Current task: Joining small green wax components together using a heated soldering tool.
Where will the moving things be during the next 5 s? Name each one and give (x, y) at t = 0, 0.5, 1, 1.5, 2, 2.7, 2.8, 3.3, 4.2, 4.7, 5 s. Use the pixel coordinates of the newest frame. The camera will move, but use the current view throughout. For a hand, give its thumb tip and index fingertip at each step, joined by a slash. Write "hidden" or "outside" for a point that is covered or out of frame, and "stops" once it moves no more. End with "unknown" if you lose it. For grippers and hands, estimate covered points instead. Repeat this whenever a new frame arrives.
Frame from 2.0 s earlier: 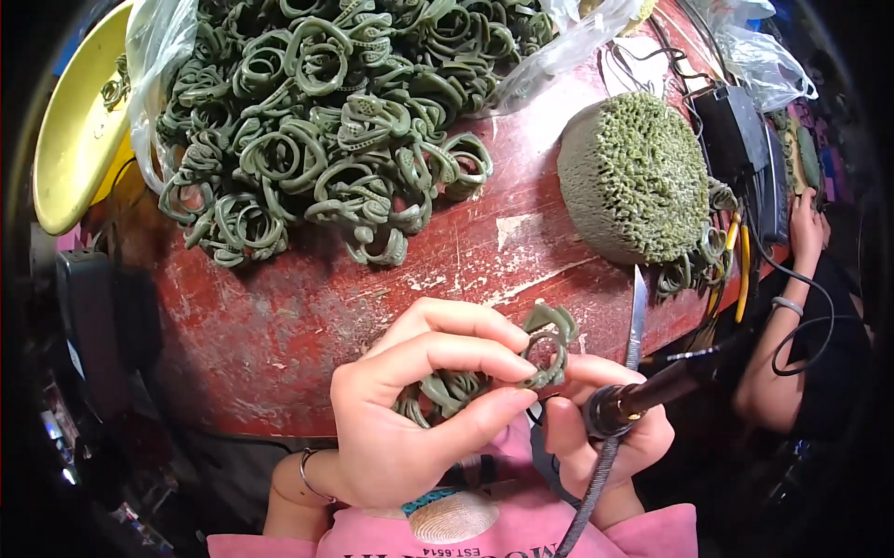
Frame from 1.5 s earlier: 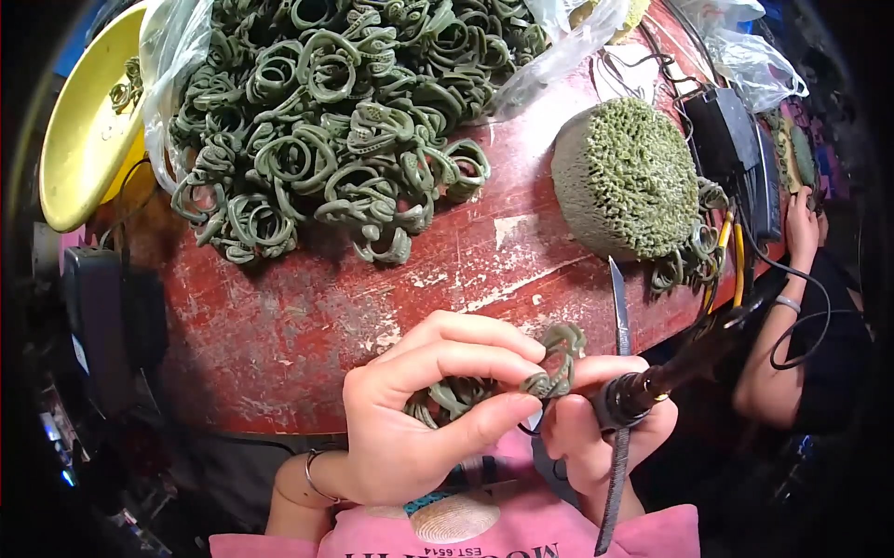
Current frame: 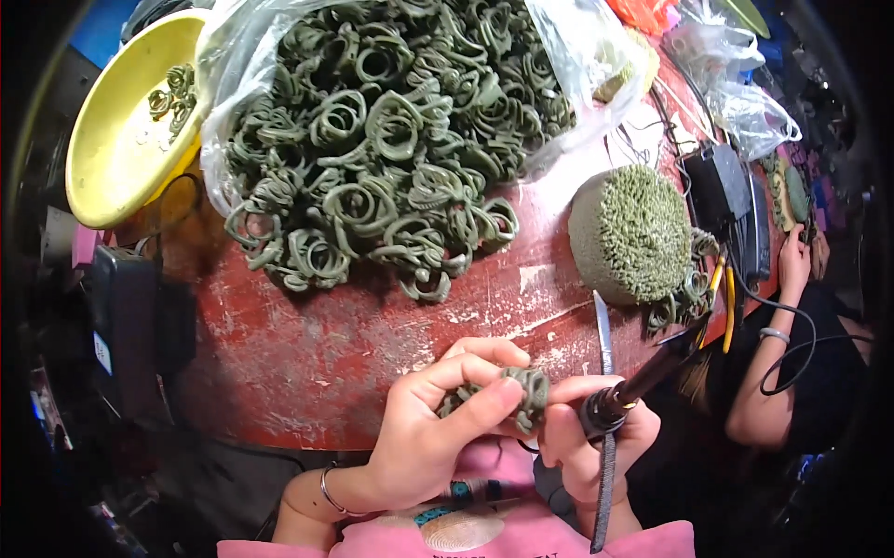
black soldering iron: (631, 391) (540, 219) (679, 386) (676, 406) (672, 415) (704, 337) (656, 326) (635, 359) (731, 350) (746, 306) (745, 313)
thin metal knife with wrapped handle: (609, 425) (569, 323) (630, 404) (628, 430) (639, 431) (683, 392) (630, 407) (615, 416) (696, 399) (719, 361) (717, 368)
bunch of green wax rings: (461, 400) (394, 412) (443, 392) (467, 409) (446, 406) (416, 383) (413, 370) (435, 394) (427, 370) (395, 347) (408, 368)
green wax ring: (525, 399) (432, 394) (536, 371) (551, 412) (568, 397) hidden hidden hidden hidden hidden hidden
green wax ring: (425, 280) (425, 280) (425, 280) (425, 280) (425, 280) (425, 280) (425, 280) (504, 353) (667, 329) (695, 283) (694, 286)
green wax ring: hidden hidden hidden hidden hidden hidden hidden hidden hidden (423, 304) (445, 323)
left hand: (508, 389)/(517, 399) (390, 362)/(422, 379) (478, 395)/(496, 356) (528, 412)/(522, 387) (489, 383)/(493, 375) (458, 358)/(463, 320) (447, 344)/(430, 291) (483, 383)/(496, 373) (449, 337)/(440, 271) (429, 327)/(418, 290) (440, 345)/(442, 314)
right hand: (540, 414)/(549, 395) (517, 279)/(521, 242) (579, 396)/(589, 372) (587, 395)/(610, 388) (563, 412)/(589, 389) (649, 326)/(658, 301) (583, 336)/(590, 305) (550, 372)/(559, 340) (676, 342)/(675, 324) (705, 303)/(712, 284) (704, 312)/(712, 293)

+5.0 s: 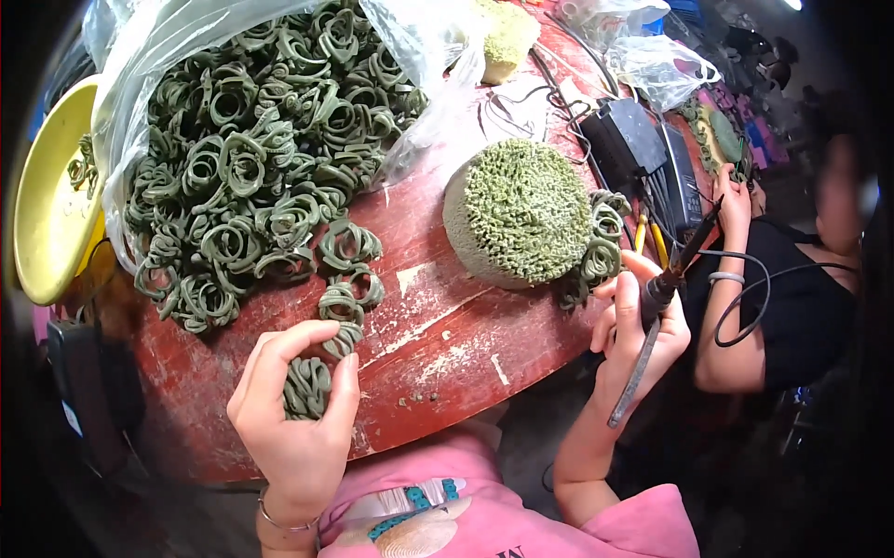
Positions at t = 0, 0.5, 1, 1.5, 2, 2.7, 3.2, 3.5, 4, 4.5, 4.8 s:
black soldering iron: (675, 269) (616, 375) (592, 392) (581, 412) (587, 403) (696, 221) (702, 256) (592, 348) (552, 353) (554, 344) (699, 302)
thin metal knife with wrapped handle: (654, 332) (586, 413) (551, 410) (546, 417) (550, 419) (686, 281) (679, 319) (577, 397) (546, 405) (549, 400) (670, 362)
bunch of green wax rings: (306, 388) (363, 429) (381, 424) (383, 432) (379, 432) (344, 394) (355, 373) (341, 400) (327, 420) (368, 427) (373, 370)
green wax ring: (341, 338) (436, 378) (454, 384) (463, 403) (458, 398) (634, 218) (588, 167) hidden hidden hidden hidden
green wax ring: (339, 303) (339, 303) (339, 303) (339, 303) (339, 303) (339, 303) (346, 313) (372, 348) (447, 412) (463, 415) (628, 322)
left hand: (335, 361)/(324, 331) (426, 407)/(415, 378) (447, 435)/(433, 352) (452, 446)/(434, 380) (444, 424)/(428, 369) (377, 365)/(373, 333) (360, 337)/(347, 313) (390, 370)/(366, 355) (380, 397)/(376, 357) (422, 416)/(431, 385) (389, 337)/(375, 288)
right hand: (625, 277)/(631, 255) (511, 380)/(525, 348) (476, 411)/(478, 386) (474, 413)/(482, 383) (475, 419)/(490, 390) (653, 227)/(652, 221) (658, 252)/(664, 226) (498, 363)/(517, 317) (464, 388)/(467, 372) (469, 390)/(469, 390) (641, 307)/(635, 302)

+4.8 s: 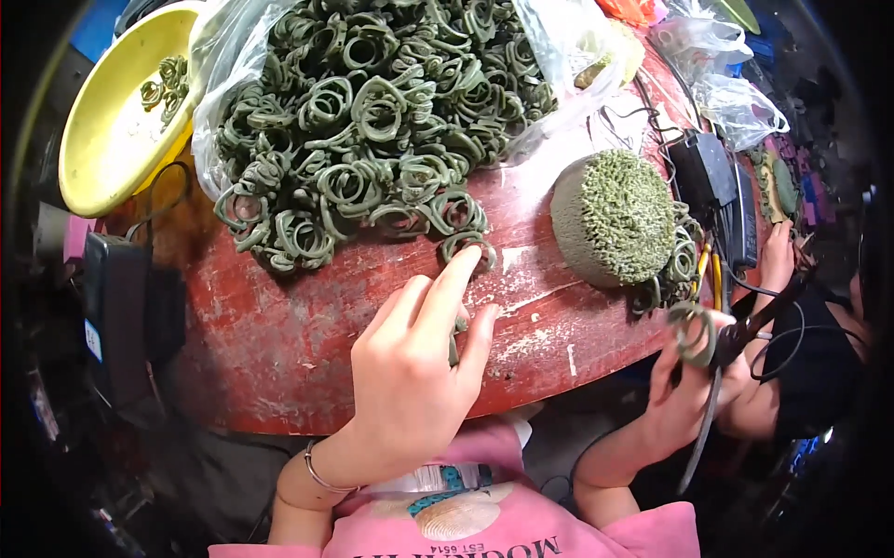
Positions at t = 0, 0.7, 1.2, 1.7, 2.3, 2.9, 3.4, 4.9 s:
black soldering iron: (749, 326) (748, 315) (689, 391) (749, 348) (756, 269) (667, 342) (677, 396) (646, 405)
thin metal knife with wrapped handle: (717, 377) (719, 367) (653, 409) (710, 391) (724, 332) (656, 391) (637, 411) (608, 404)
bunch of green wax rings: (455, 342) (463, 393) (462, 409) (462, 360) (447, 337) (461, 392) (469, 409) (446, 386)
green wax ring: (691, 332) (681, 239) (681, 239) (681, 239) hidden hidden hidden hidden
green wax ring: (467, 254) (532, 330) (559, 370) (665, 305) (688, 234) stops
green wax ring: (457, 213) (457, 213) (457, 213) (457, 213) (488, 284) (558, 349) (566, 380) (520, 376)
left hand: (476, 312)/(476, 262) (514, 367)/(523, 341) (511, 399)/(501, 341) (508, 348)/(505, 291) (478, 310)/(481, 293) (512, 368)/(531, 363) (540, 405)/(541, 353) (514, 383)/(510, 310)
right hand: (701, 322)/(695, 318) (701, 298)/(696, 291) (583, 394)/(598, 364) (685, 330)/(694, 319) (716, 261)/(724, 246) (578, 366)/(589, 341) (572, 399)/(590, 358) (542, 399)/(553, 361)

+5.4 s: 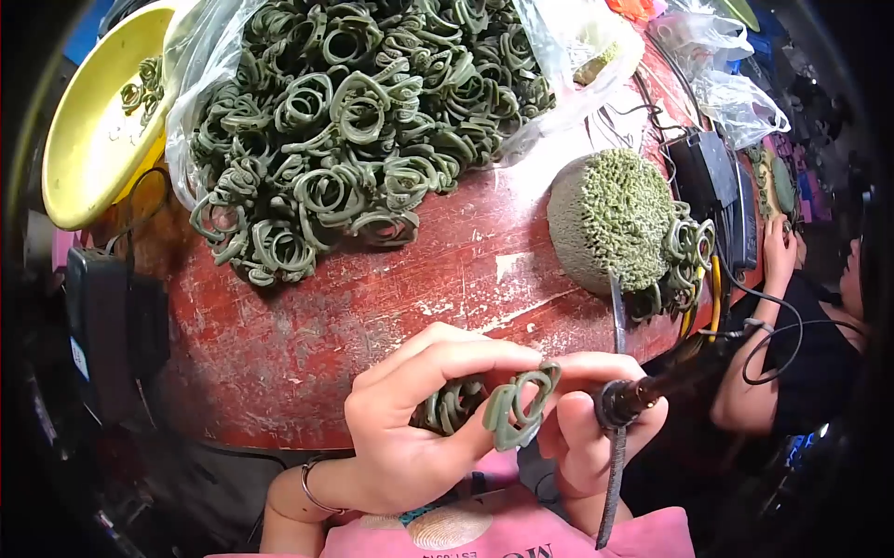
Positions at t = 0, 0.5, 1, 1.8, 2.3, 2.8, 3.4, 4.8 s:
black soldering iron: (654, 386) (644, 371) (633, 373) (606, 355) (632, 349) (650, 359) (532, 339) (615, 429)
thin metal knife with wrapped handle: (619, 416) (620, 406) (609, 412) (597, 415) (615, 412) (625, 406) (552, 405) (578, 437)
bunch of green wax rings: (450, 405) (454, 427) (444, 417) (441, 405) (450, 421) (460, 420) hidden (414, 412)
green wax ring: (520, 406) (526, 423) (516, 405) (515, 408) (548, 411) (552, 410) (470, 364) (449, 352)
green wax ring: (384, 227) (384, 227) (384, 227) (384, 227) (384, 227) (384, 227) (389, 232) (498, 419)
left hand: (524, 392)/(522, 352) (527, 405)/(525, 374) (520, 392)/(513, 363) (507, 408)/(506, 362) (505, 421)/(528, 360) (521, 416)/(541, 359) (383, 279)/(375, 232) (471, 407)/(478, 371)
right hand: (557, 406)/(563, 362) (546, 397)/(548, 379) (539, 387)/(543, 370) (523, 390)/(539, 363) (549, 377)/(560, 367) (570, 373)/(574, 361) (498, 367)/(517, 338) (512, 432)/(512, 410)

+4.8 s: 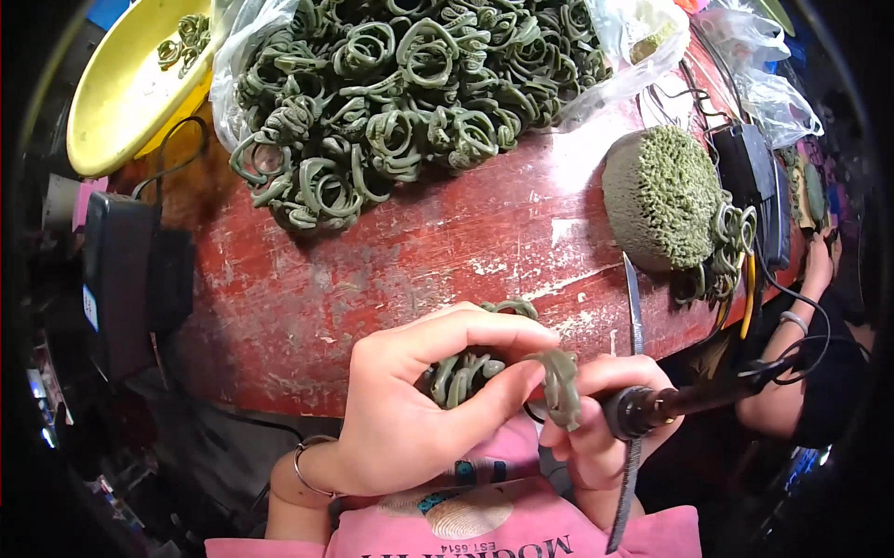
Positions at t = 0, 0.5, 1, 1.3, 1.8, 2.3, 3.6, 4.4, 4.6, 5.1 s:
black soldering iron: (673, 403) (682, 354) (739, 420) (734, 416) (742, 388) (715, 373) (711, 365) (736, 368) (734, 353) (736, 384)
thin metal knife with wrapped handle: (636, 412) (654, 370) (633, 393) (633, 380) (664, 370) (639, 366) (640, 363) (669, 364) (667, 356) (678, 370)
bunch of green wax rings: (464, 378) (462, 374) (460, 384) (449, 392) (455, 369) (459, 373) (464, 386) (442, 388) (441, 385) (445, 372)
green wax ring: (559, 386) (529, 392) (543, 390) (536, 387) (549, 362) (559, 353) (576, 356) (532, 393) (527, 392) (548, 343)
left hand: (527, 374)/(538, 335) (545, 384)/(538, 361) (548, 384)/(541, 339) (513, 376)/(538, 328) (520, 359)/(533, 326) (545, 355)/(532, 313) (532, 373)/(538, 311) (539, 378)/(534, 347) (536, 377)/(531, 346) (523, 355)/(521, 301)
right hand: (569, 404)/(567, 382) (613, 368)/(604, 321) (693, 457)/(610, 386) (691, 431)/(610, 364) (654, 395)/(613, 340) (572, 415)/(602, 359) (596, 393)/(606, 358) (660, 378)/(619, 363) (666, 375)/(619, 361) (665, 378)/(626, 361)

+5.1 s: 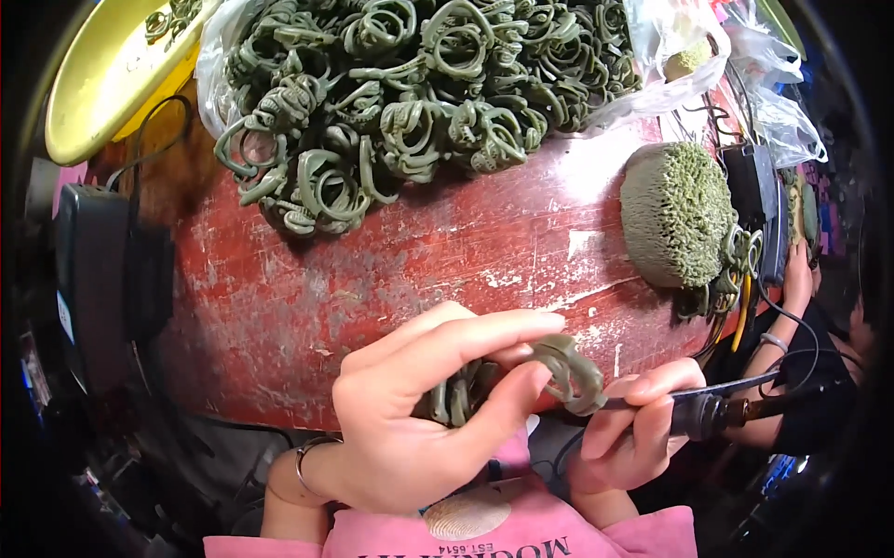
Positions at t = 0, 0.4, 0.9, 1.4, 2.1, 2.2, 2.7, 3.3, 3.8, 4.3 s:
black soldering iron: (738, 412) (735, 414) (741, 423) (732, 462) (739, 430) (741, 431) (745, 418) stops
thin metal knife with wrapped handle: (684, 395) (672, 397) (672, 402) (659, 422) (673, 401) (674, 402) (679, 397) (669, 399) stops
bunch of green wax rings: (455, 396) (474, 416) (475, 417) (468, 419) (470, 437) (470, 438) (473, 443) (479, 442) stops
green wax ring: (568, 372) (584, 375) (595, 384) (545, 395) (572, 381) (572, 382) (574, 394) (577, 394) stops
left hand: (538, 379)/(539, 324) (530, 387)/(556, 326) (542, 417)/(557, 348) (536, 396)/(542, 356) (552, 412)/(547, 365) (551, 410)/(546, 363) (552, 414)/(549, 370) (557, 417)/(550, 381) (561, 413)/(555, 381) (559, 408)/(553, 376)
right hand: (674, 404)/(633, 381) (680, 407)/(645, 382) (681, 401)/(655, 386) (662, 445)/(655, 411) (677, 410)/(667, 388) (678, 410)/(673, 388) (670, 401)/(670, 390) (670, 406)/(668, 393) (664, 409)/(665, 397) (651, 410)/(661, 396)

